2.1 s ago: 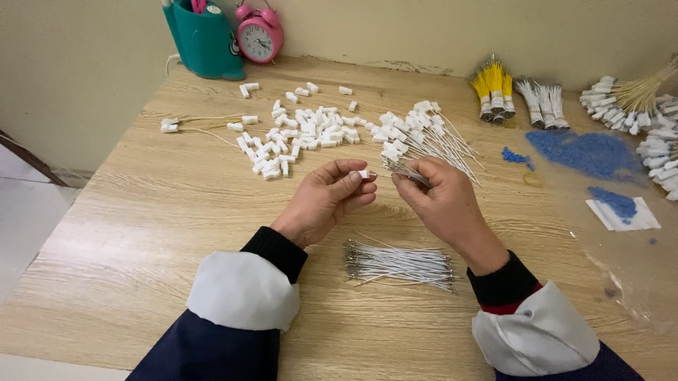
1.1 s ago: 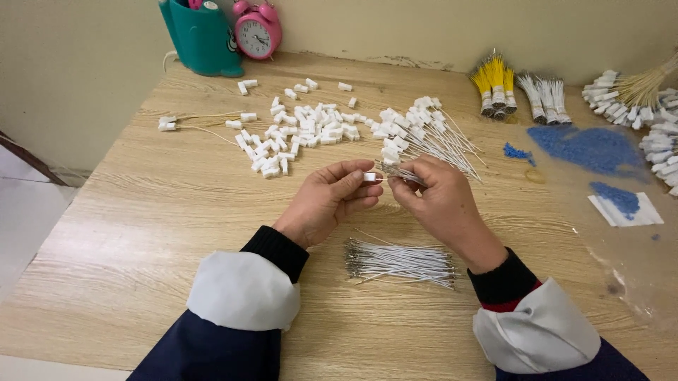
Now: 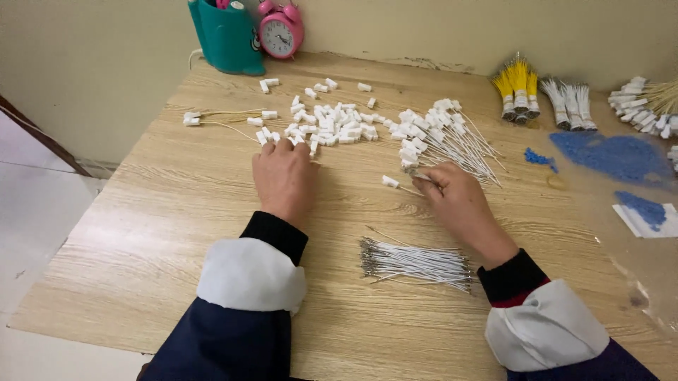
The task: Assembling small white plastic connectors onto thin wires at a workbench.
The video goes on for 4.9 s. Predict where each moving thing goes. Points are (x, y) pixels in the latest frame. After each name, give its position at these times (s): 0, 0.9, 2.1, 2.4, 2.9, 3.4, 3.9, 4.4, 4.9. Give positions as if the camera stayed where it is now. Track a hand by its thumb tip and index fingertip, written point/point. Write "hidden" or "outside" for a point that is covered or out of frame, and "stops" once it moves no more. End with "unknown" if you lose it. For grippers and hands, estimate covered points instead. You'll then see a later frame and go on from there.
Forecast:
handful of thin white wires: (423, 177) (434, 161) (430, 175) (432, 172) (432, 176) (427, 179) (427, 179) (420, 181) (413, 183)
left hand: (309, 165)/(305, 157) (407, 205)/(413, 195) (394, 175)/(398, 174) (390, 178)/(393, 163) (383, 170)/(387, 158) (378, 160)/(382, 160) (385, 158)/(381, 171) (389, 162)/(383, 175) (393, 166)/(389, 175)
right hand: (420, 184)/(416, 181) (430, 165)/(425, 170) (411, 180)/(414, 189) (416, 181)/(417, 180) (414, 186)/(415, 182) (410, 185)/(414, 182) (411, 185)/(413, 181) (409, 189)/(411, 183) (406, 192)/(405, 184)

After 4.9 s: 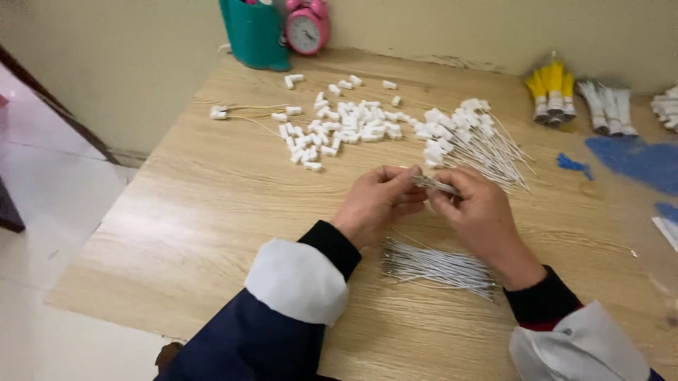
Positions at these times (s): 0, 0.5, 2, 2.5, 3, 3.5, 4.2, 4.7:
handful of thin white wires: (439, 185) (458, 174) (454, 182) (452, 182) (455, 179) (453, 180) (443, 181) (460, 165)
small white plastic connector: (417, 180) (410, 167) stops
small white plastic connector: hidden hidden (410, 187) (410, 171) (411, 169) (416, 174) (413, 179) (408, 188)
left hand: (419, 166)/(413, 175) (316, 165)/(316, 156) (410, 172)/(416, 171) (402, 167)/(404, 159) (403, 166)/(400, 162) (410, 172)/(405, 168) (398, 172)/(393, 153) (328, 160)/(335, 154)
right hand: (431, 194)/(431, 185) (453, 175)/(449, 173) (433, 188)/(434, 183) (438, 189)/(435, 185) (444, 187)/(442, 184) (439, 189)/(436, 184) (438, 189)/(431, 182) (452, 171)/(447, 176)

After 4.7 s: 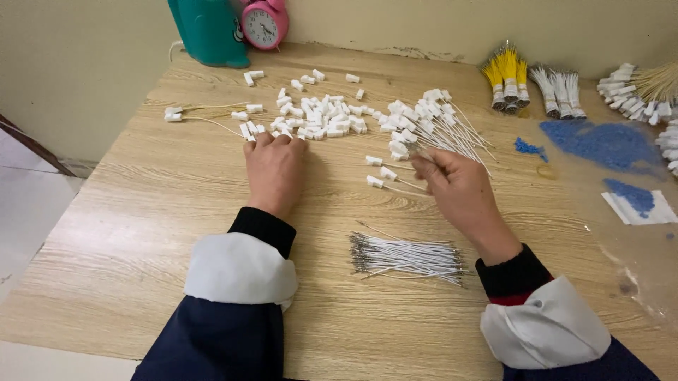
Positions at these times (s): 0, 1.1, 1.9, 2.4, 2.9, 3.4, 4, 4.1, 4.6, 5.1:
handful of thin white wires: (423, 155) (419, 169) (428, 164) (428, 164) (423, 167) (416, 169) (409, 173) (410, 172) (429, 153) (399, 168)
small white plastic connector: hidden (372, 167) (376, 168) (375, 168) (380, 171) stops
left hand: (295, 157)/(301, 151) (370, 176)/(373, 153) (370, 175)/(376, 158) (367, 171)/(374, 157) (372, 174)/(377, 162) (374, 174)/(379, 166) (375, 172)/(379, 166) (377, 170)/(380, 163) (309, 150)/(308, 148) (328, 163)/(333, 159)
right hand: (416, 161)/(411, 166) (404, 172)/(402, 174) (410, 174)/(410, 169) (408, 175)/(411, 170) (403, 177)/(405, 173) (403, 178)/(402, 173) (397, 177)/(396, 171) (396, 176)/(395, 170) (419, 155)/(413, 157) (399, 173)/(398, 186)

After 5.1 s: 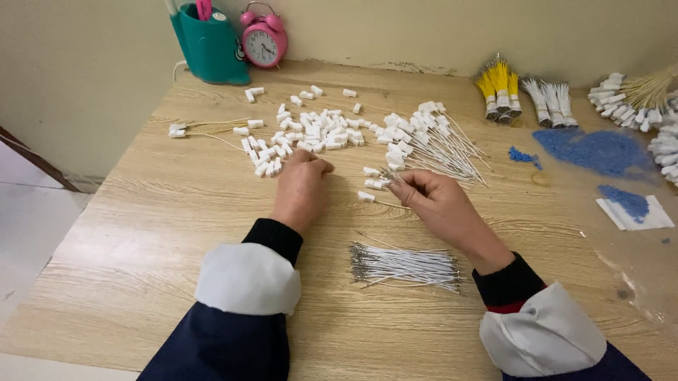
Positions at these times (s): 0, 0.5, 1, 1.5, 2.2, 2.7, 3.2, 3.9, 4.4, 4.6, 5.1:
handful of thin white wires: (394, 179) (396, 182) (408, 181) (416, 179) (416, 180) (416, 180) (413, 180) (410, 182) (405, 182) (406, 183) (418, 168)
small white plastic connector: hidden hidden hidden (372, 174) (374, 180) (377, 182) (378, 184) (378, 185) (379, 183) (381, 184) (381, 196)
left hand: (326, 175)/(331, 171) (377, 182)/(377, 174) (375, 182)/(377, 178) (372, 180)/(373, 169) (367, 180)/(375, 171) (367, 178)/(379, 173) (370, 180)/(380, 176) (368, 181)/(378, 175) (373, 182)/(380, 176) (373, 182)/(380, 175) (285, 169)/(274, 165)
right hand: (394, 184)/(394, 196) (392, 186)/(390, 191) (393, 187)/(391, 184) (402, 186)/(401, 186) (402, 187)/(398, 181) (405, 187)/(398, 183) (401, 189)/(397, 181) (395, 189)/(396, 182) (394, 191)/(393, 184) (393, 192)/(391, 187) (410, 172)/(407, 171)

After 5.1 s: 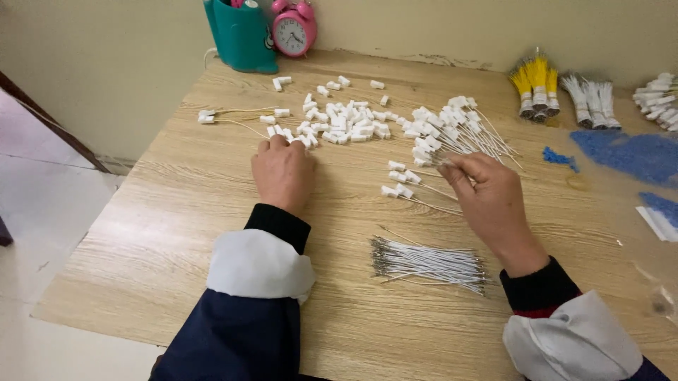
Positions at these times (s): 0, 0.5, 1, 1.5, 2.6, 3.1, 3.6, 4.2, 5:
handful of thin white wires: (449, 165) (435, 169) (420, 181) (426, 181) (445, 179) (444, 180) (443, 179) (446, 178) (435, 184)
left hand: (309, 160)/(298, 156) (321, 161)/(323, 159) (407, 178)/(409, 170) (408, 183)/(407, 179) (396, 181)/(403, 171) (398, 181)/(401, 172) (394, 178)/(400, 171) (392, 177)/(399, 170) (399, 182)/(404, 175)
right hand: (440, 168)/(437, 168) (431, 175)/(426, 182) (420, 188)/(416, 188) (423, 178)/(416, 186) (432, 187)/(430, 183) (431, 185)/(426, 179) (432, 187)/(429, 182) (432, 186)/(430, 183) (425, 190)/(424, 186)

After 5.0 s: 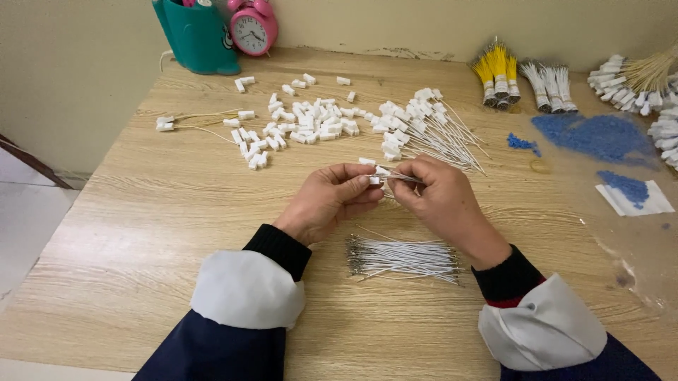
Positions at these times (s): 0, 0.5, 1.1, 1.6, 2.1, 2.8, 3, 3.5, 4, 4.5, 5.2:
handful of thin white wires: (403, 178) (401, 178) (392, 177) (410, 161) (390, 172) (407, 175) (414, 175) (416, 173) (412, 171) (409, 172) (401, 177)
left hand: (368, 178)/(373, 171) (367, 177)/(372, 170) (329, 161)/(328, 149) (267, 162)/(265, 158) (360, 173)/(367, 161) (369, 177)/(374, 175) (362, 175)/(364, 164) (362, 179)/(368, 167) (362, 179)/(371, 168) (362, 177)/(371, 169) (368, 180)/(376, 172)
right hand: (393, 185)/(392, 181) (391, 186)/(390, 181) (392, 187)/(387, 183) (407, 166)/(399, 170) (392, 177)/(389, 182) (389, 180)/(386, 176) (394, 182)/(391, 175) (395, 178)/(396, 178) (397, 181)/(397, 177) (395, 182)/(396, 176) (388, 185)/(388, 179)

